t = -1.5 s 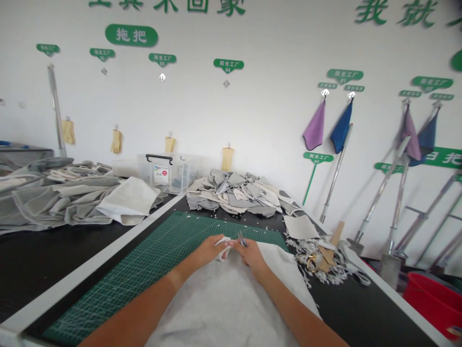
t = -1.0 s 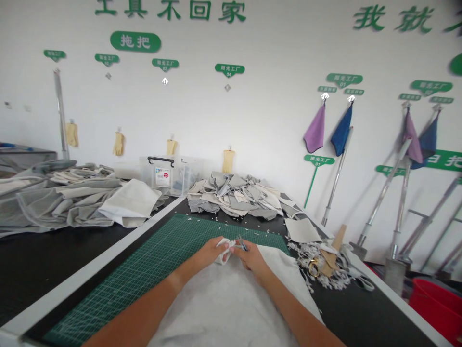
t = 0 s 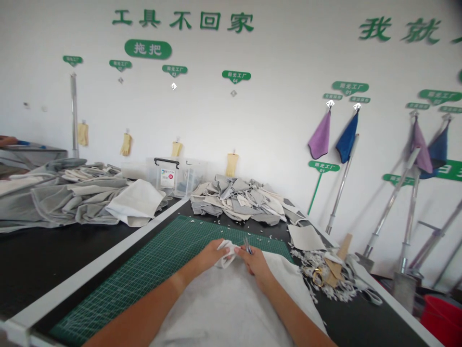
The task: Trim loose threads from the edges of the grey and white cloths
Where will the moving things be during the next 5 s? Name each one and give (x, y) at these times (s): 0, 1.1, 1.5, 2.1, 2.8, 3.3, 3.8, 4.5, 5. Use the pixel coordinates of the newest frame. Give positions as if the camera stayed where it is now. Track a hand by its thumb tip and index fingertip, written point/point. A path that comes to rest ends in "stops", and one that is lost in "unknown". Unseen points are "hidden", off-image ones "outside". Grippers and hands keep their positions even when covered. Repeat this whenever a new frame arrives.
white cloth: (238, 305) (237, 307) (236, 306) (236, 308) (234, 319) (231, 317) stops
blue-handled thread snips: (248, 247) (246, 247) (246, 249) (245, 247) (244, 246) (240, 247) (235, 248) stops

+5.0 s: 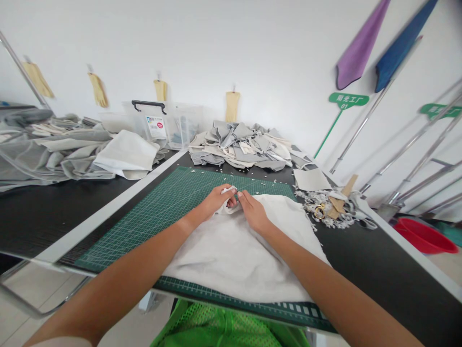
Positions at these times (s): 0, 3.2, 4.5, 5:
white cloth: (237, 247) (233, 239) stops
blue-handled thread snips: (238, 195) (275, 195) stops
left hand: (238, 190)/(235, 196) (257, 198)/(261, 196) (266, 197)/(263, 195) (267, 193)/(265, 195)
right hand: (241, 193)/(242, 204) (271, 194)/(276, 202) stops

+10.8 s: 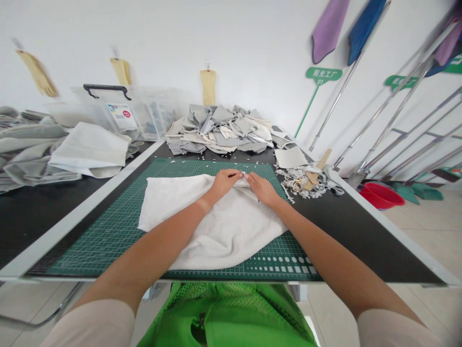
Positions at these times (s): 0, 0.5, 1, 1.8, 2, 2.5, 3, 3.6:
left hand: (242, 175)/(244, 176) (242, 174)/(244, 174) (241, 173)/(243, 174) (241, 173)/(243, 179) (242, 174)/(242, 181) (242, 175)/(244, 180) (243, 169)/(245, 172) (234, 125)/(237, 129)
right hand: (247, 176)/(249, 185) (248, 175)/(251, 184) (247, 176)/(251, 184) (248, 174)/(251, 184) (247, 175)/(250, 184) (247, 175)/(250, 184) (245, 173)/(248, 180) (242, 185)/(243, 186)

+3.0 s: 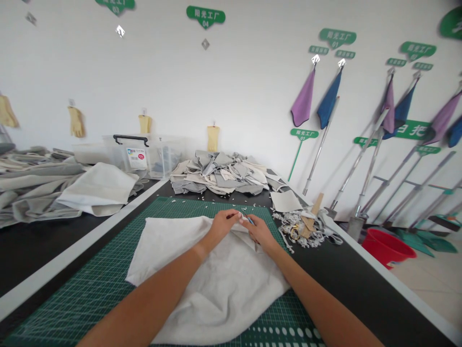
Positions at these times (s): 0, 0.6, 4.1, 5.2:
white cloth: (214, 272) (210, 261) (228, 237) (231, 212)
blue-handled thread snips: (249, 220) (250, 226) (352, 170) (397, 129)
left hand: (240, 214)/(242, 216) (234, 179)/(236, 181) (186, 166)/(193, 172) (140, 93)/(140, 102)
right hand: (242, 219)/(245, 225) (239, 231)/(241, 232) (321, 175)/(328, 174) (352, 138)/(366, 141)

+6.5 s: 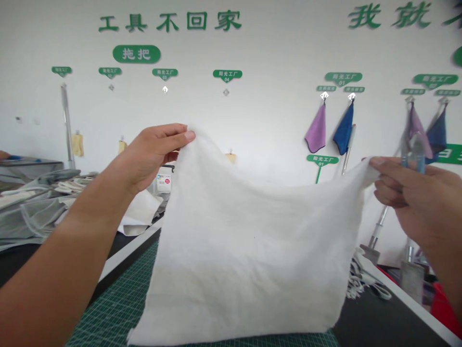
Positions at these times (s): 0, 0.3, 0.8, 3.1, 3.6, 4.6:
white cloth: (253, 255) (252, 285) (264, 298) (160, 209) (170, 210) (170, 210)
blue-handled thread snips: (414, 155) (326, 179) (293, 202) (256, 212) (249, 224) (246, 234)
left hand: (196, 134)/(196, 144) (260, 193)/(258, 192) (290, 236)/(282, 234) (163, 213)/(158, 212) (220, 192)/(214, 187) (222, 166)/(223, 165)
right hand: (368, 166)/(378, 167) (302, 182)/(302, 188) (274, 205)/(275, 217) (249, 212)/(249, 219) (243, 225)/(242, 233) (241, 233)/(239, 241)

